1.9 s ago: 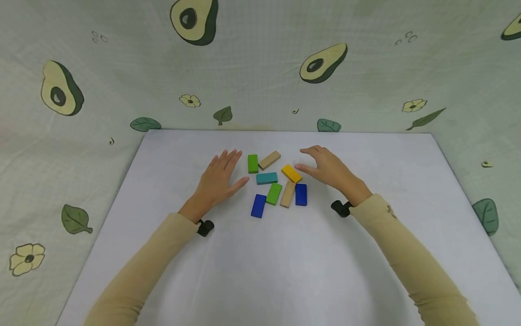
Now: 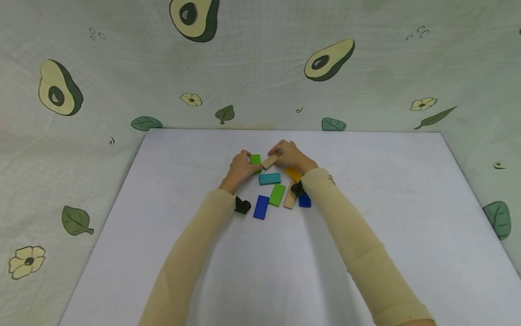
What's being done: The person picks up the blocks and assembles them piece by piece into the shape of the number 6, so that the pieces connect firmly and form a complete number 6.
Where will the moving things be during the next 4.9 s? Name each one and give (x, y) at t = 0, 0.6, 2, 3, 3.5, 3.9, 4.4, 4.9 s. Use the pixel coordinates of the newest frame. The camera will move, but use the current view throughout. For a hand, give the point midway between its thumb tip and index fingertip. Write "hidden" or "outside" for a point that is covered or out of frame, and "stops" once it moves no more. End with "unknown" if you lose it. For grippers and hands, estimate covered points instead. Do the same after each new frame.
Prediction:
green block: (256, 163) (256, 164) (256, 181) (250, 189) (254, 194) (271, 204) (273, 201) (266, 184)
natural wood block: (271, 161) (272, 161) (267, 168) (254, 171) (264, 178) (280, 187) (283, 185) (277, 168)
blue block: (261, 207) (261, 207) (261, 207) (261, 207) (261, 209) (275, 222) (279, 226) (279, 226)
blue block: (305, 199) (305, 199) (305, 199) hidden hidden (316, 204) (322, 207) (322, 207)
green block: (277, 195) (277, 195) (277, 195) (277, 195) (281, 199) (293, 220) (298, 223) (298, 223)
teal block: (269, 178) (269, 178) (271, 184) (267, 188) (273, 192) (289, 200) (293, 202) (293, 202)
natural wood block: (291, 197) (291, 197) (291, 197) (293, 199) (295, 201) (305, 204) (310, 206) (310, 206)
left hand: (256, 161) (257, 163) (257, 182) (251, 189) (256, 195) (274, 205) (273, 202) (267, 185)
right hand: (275, 159) (275, 160) (272, 166) (258, 171) (269, 177) (283, 187) (288, 183) (283, 166)

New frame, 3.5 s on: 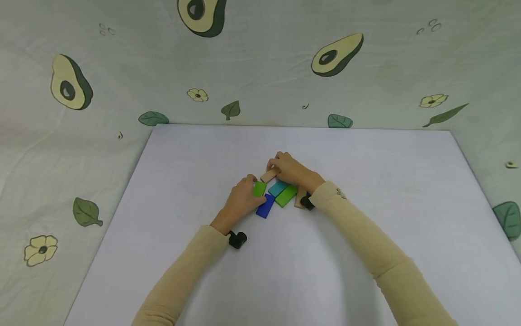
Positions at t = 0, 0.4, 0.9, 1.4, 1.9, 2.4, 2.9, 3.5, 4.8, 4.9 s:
green block: (259, 190) (276, 200) (278, 197) (271, 180) stops
natural wood block: (269, 175) (285, 184) (288, 181) (282, 165) stops
blue block: (265, 206) (280, 218) stops
blue block: hidden (321, 200) (332, 203) stops
green block: (286, 196) (298, 217) (303, 219) (303, 219) (303, 219) (303, 219) (303, 219) (303, 219) (303, 219) (304, 210)
teal block: (278, 188) (294, 197) (299, 199) stops
natural wood block: (300, 197) (310, 200) (320, 201) stops
left hand: (261, 191) (279, 202) (278, 198) (272, 182) stops
right hand: (274, 173) (289, 183) (293, 180) (288, 163) (286, 161) (285, 162) (283, 156) (296, 189) (287, 225) (288, 224)

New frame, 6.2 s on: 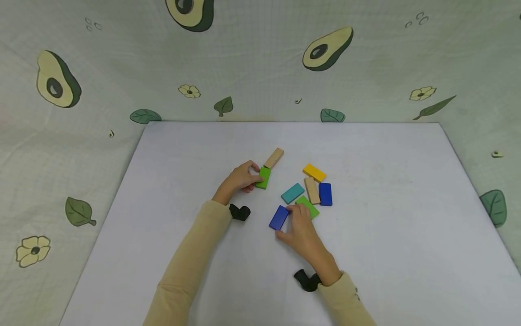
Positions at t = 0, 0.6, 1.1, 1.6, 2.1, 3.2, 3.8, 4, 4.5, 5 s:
blue block: (279, 217) (278, 218) (271, 213) (247, 254) (241, 264) (266, 219) (264, 205) (262, 205) (261, 200) (261, 199)
right hand: (284, 223) (282, 223) (275, 217) (269, 212) (244, 270) (268, 225) (266, 211) (265, 205) (264, 201) (264, 200)

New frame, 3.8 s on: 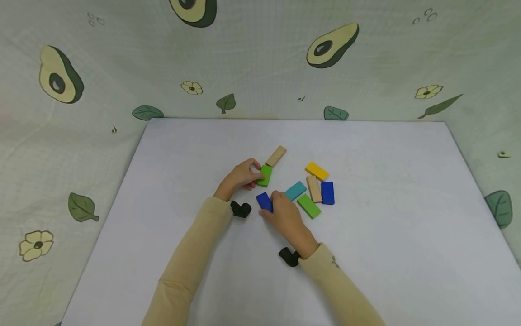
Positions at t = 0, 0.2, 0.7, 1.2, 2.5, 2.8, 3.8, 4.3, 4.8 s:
right hand: (267, 209) (267, 204) (266, 199) (266, 198) (270, 196) (289, 198) (333, 196) stops

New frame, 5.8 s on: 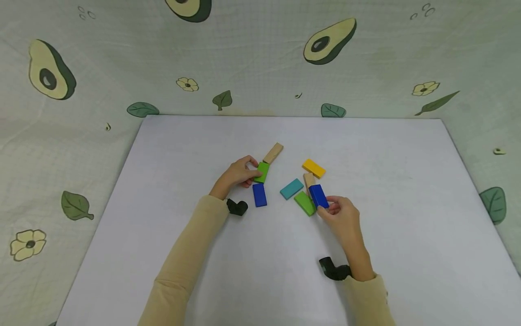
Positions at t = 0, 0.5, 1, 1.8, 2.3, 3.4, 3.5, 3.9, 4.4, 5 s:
blue block: (319, 197) (298, 210) (280, 220) (268, 221) stops
left hand: (261, 171) (261, 171) (261, 171) (260, 171) (260, 170) (260, 171) (260, 171) (260, 171) (254, 174) (258, 189)
right hand: (326, 206) (306, 219) (286, 228) (276, 234) (274, 232) (276, 230) (275, 230) (275, 230) (275, 229) (275, 225)

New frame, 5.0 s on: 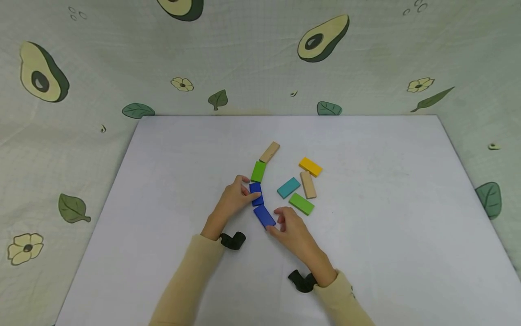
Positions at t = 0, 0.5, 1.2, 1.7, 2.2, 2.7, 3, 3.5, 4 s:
right hand: (272, 224) (266, 222) (264, 221) (264, 221) (267, 218) (295, 205) (306, 205) (309, 210) (309, 211)

